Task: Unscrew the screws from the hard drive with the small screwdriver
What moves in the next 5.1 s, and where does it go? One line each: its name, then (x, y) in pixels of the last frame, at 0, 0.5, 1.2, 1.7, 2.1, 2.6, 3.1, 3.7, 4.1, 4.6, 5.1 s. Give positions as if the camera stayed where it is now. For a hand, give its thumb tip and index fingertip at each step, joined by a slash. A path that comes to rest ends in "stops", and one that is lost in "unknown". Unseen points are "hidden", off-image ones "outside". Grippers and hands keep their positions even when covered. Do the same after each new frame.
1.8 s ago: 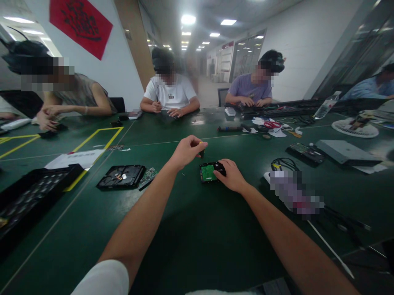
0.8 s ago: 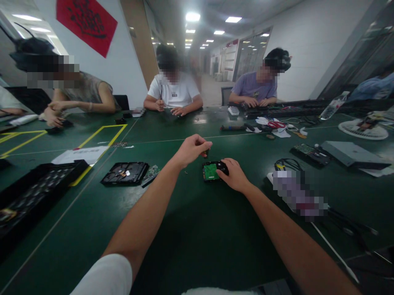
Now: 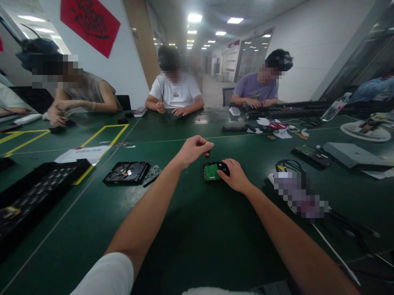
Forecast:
left hand: (213, 144)/(208, 145) (211, 142)/(214, 142) (213, 140)/(213, 141) (216, 146)/(211, 145) (211, 141)/(216, 141) (214, 142)/(214, 144) (215, 145)/(211, 146) (213, 142)/(213, 144) (214, 142)/(215, 141) (215, 144)/(209, 144) (212, 141)/(213, 141)

